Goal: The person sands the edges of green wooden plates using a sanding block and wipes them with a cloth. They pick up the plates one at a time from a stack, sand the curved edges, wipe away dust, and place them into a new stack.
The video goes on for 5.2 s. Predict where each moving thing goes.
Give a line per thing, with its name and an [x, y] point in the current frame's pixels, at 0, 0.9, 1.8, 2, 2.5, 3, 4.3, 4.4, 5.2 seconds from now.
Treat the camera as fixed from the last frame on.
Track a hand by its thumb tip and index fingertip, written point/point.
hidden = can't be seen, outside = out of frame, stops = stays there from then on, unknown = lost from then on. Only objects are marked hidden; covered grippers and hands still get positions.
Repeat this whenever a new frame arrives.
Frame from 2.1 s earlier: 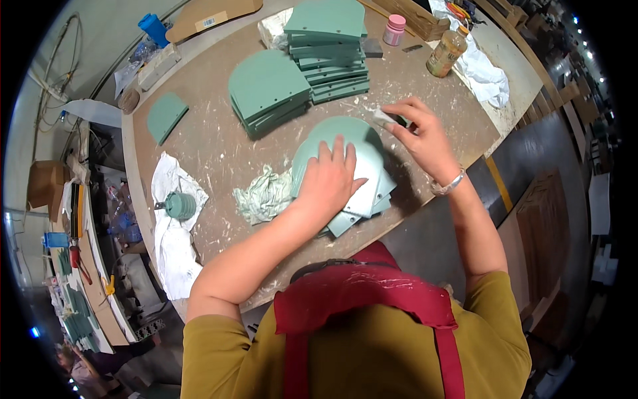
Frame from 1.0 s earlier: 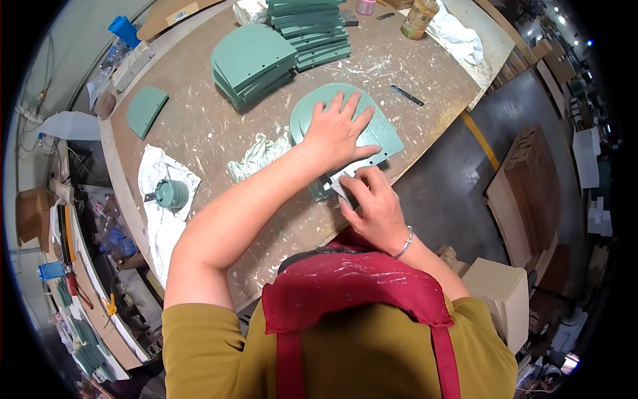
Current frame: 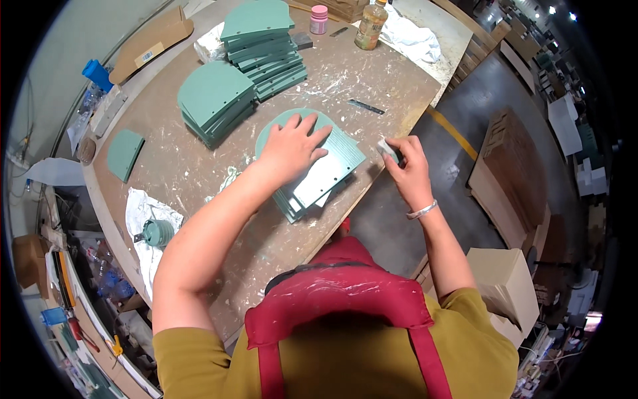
green sanding block with sandpaper: [389, 152] [308, 120] [307, 120] [305, 122] [305, 123] [302, 132] [279, 191] [280, 193] [269, 200]
crumpled green-stained cloth: [231, 180] [285, 155] [284, 218] [264, 199] [300, 198] [247, 130] [310, 110] [298, 97] [357, 162]
green arched wooden plate: [314, 158] [299, 158] [299, 158] [299, 158] [299, 158] [300, 152] [310, 147] [310, 145] [301, 146]
left hand: [321, 154]/[326, 129] [316, 205]/[288, 159] [276, 232]/[279, 217] [262, 208]/[256, 194] [302, 208]/[300, 193] [252, 131]/[244, 128] [308, 116]/[304, 106] [299, 103]/[294, 94] [352, 175]/[354, 165]
right hand: [386, 158]/[388, 143] [315, 115]/[309, 112] [313, 115]/[308, 114] [309, 118]/[304, 117] [309, 119]/[305, 117] [305, 130]/[299, 125] [283, 200]/[271, 185] [281, 201]/[270, 186] [268, 210]/[256, 194]

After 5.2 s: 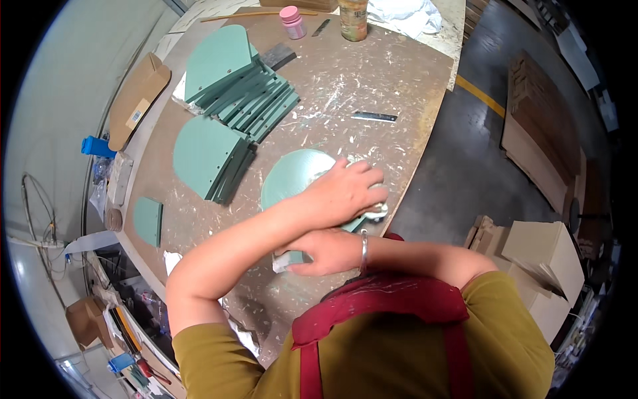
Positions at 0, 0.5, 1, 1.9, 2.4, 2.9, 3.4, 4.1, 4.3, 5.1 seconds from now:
green sanding block with sandpaper: [289, 260] [284, 255] [283, 257] [321, 178] [270, 161] [261, 158] [244, 158] [243, 143] [244, 153] [265, 105]
crumpled green-stained cloth: [371, 204] [324, 137] [294, 127] [237, 236] [212, 272] stops
green arched wooden plate: [309, 192] [313, 192] [310, 194] [309, 205] [310, 206] [294, 211] [284, 205] [282, 201] [283, 203] [271, 205]
left hand: [371, 211]/[371, 200] [326, 132]/[324, 124] [292, 128]/[287, 120] [237, 224]/[232, 220] [311, 254]/[292, 259] [279, 245]/[271, 240] [265, 234]/[253, 225] [264, 234]/[252, 225] [264, 233]/[250, 223] [218, 216]/[225, 206]
right hand: [291, 273]/[276, 256] [289, 265]/[278, 247] [286, 268]/[278, 253] [330, 177]/[318, 171] [279, 166]/[267, 157] [268, 161]/[256, 157] [257, 163]/[241, 151] [254, 147]/[241, 138] [257, 157]/[246, 149] [271, 108]/[259, 102]

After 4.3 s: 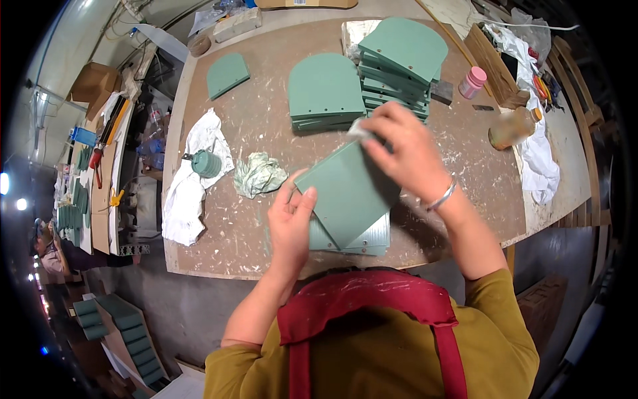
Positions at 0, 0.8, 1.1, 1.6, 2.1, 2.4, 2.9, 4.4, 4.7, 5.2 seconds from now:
green sanding block with sandpaper: [364, 131] [411, 122] [396, 127] [374, 150] [377, 165] [402, 190] [407, 160] [415, 113] [406, 136] [400, 142]
green arched wooden plate: [350, 192] [344, 185] [328, 181] [319, 186] [320, 188] [307, 159] [319, 137] [326, 139] [311, 98] [324, 92]
left hand: [310, 189]/[306, 171] [297, 143]/[306, 142] [310, 118]/[312, 123] [321, 120]/[329, 127] [320, 125]/[332, 128] [260, 109]/[271, 104] [263, 148]/[262, 133] [277, 161]/[277, 146] [273, 119]/[271, 115] [292, 118]/[291, 118]
right hand: [368, 144]/[368, 130] [413, 130]/[410, 115] [406, 137]/[393, 119] [391, 164]/[375, 148] [398, 174]/[381, 159] [419, 200]/[403, 188] [414, 179]/[411, 154] [420, 121]/[415, 107] [414, 143]/[409, 130] [407, 146]/[403, 136]

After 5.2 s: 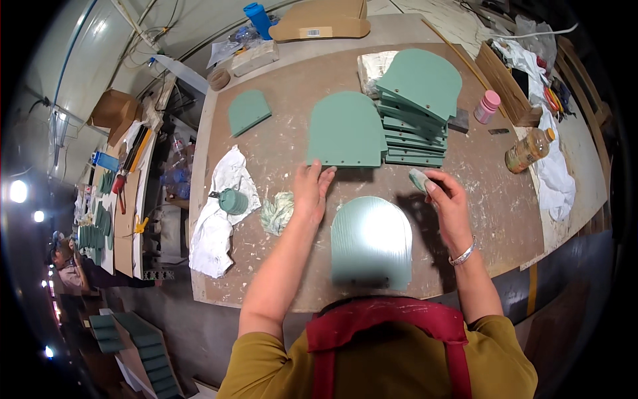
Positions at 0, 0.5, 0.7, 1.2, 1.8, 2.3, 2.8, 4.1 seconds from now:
green sanding block with sandpaper: [420, 181] [415, 168] [418, 171] [429, 201] [328, 271] [322, 245] [331, 219] [360, 190]
green arched wooden plate: [371, 240] [371, 240] [371, 240] [373, 238] [373, 226] [370, 238] [372, 239] [375, 237]
left hand: [316, 159]/[315, 157] [369, 166]/[369, 143] [366, 154]/[364, 134] [395, 280]/[401, 250] [421, 275]/[410, 239] [420, 275]/[411, 232] [416, 274]/[410, 237] [409, 254]/[402, 221]
right hand: [427, 185]/[423, 174] [424, 171]/[419, 161] [427, 177]/[422, 167] [440, 203]/[433, 189] [345, 270]/[331, 273] [340, 247]/[332, 248] [340, 213]/[331, 218] [363, 189]/[358, 186]

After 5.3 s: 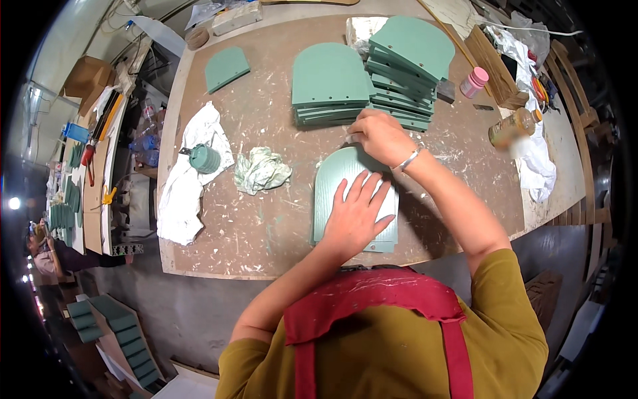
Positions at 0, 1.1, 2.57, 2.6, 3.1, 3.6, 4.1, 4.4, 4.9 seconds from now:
green sanding block with sandpaper: [355, 138] [384, 146] [398, 192] [399, 189] [400, 216] [402, 194] [390, 259] [401, 248] [395, 251]
left hand: [389, 217]/[385, 183] [387, 219]/[385, 185] [365, 207]/[360, 177] [365, 207]/[361, 177] [361, 201]/[358, 173] [357, 201]/[360, 173] [358, 200]/[362, 173] [360, 198]/[363, 171] [367, 218]/[380, 189]
right hand: [354, 140]/[352, 136] [385, 147]/[380, 142] [405, 192]/[394, 176] [407, 195]/[396, 178] [406, 223]/[398, 207] [410, 205]/[406, 187] [398, 265]/[392, 253] [399, 260]/[399, 241] [390, 257]/[403, 245]

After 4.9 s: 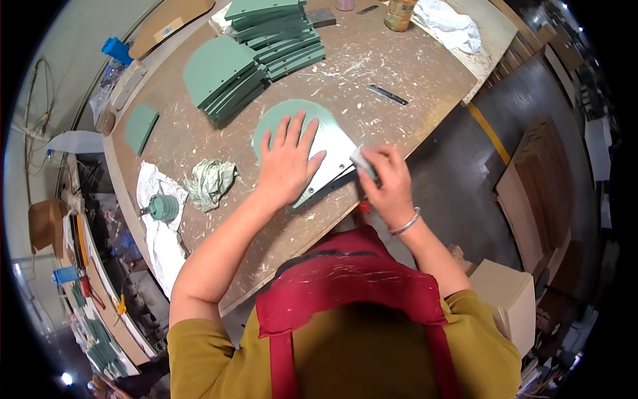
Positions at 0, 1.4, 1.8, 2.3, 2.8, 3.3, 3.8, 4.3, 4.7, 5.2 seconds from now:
green sanding block with sandpaper: [364, 164] [324, 130] [313, 139] [277, 179] [273, 182] [277, 172] [355, 114] [368, 91] [315, 100] [238, 150]
crumpled green-stained cloth: [210, 183] [262, 158] [248, 138] [313, 104] [367, 142] [252, 127] [227, 175] stops
green arched wooden plate: [302, 150] [297, 151] [297, 151] [308, 146] [307, 145] [303, 139] [305, 150] [285, 139] [299, 148] [311, 148]
left hand: [321, 155]/[313, 123] [272, 179]/[268, 157] [252, 152]/[246, 130] [306, 111]/[307, 99] [356, 142]/[356, 137] [250, 124]/[249, 118] [342, 186]/[331, 140] [253, 148]/[246, 136] [269, 162]/[266, 161] [277, 155]/[274, 149]
right hand: [363, 172]/[365, 153] [330, 133]/[325, 117] [313, 143]/[310, 131] [277, 189]/[266, 171] [272, 192]/[265, 172] [275, 183]/[267, 163] [360, 121]/[353, 103] [378, 89]/[366, 79] [320, 105]/[311, 93] [244, 148]/[237, 139]

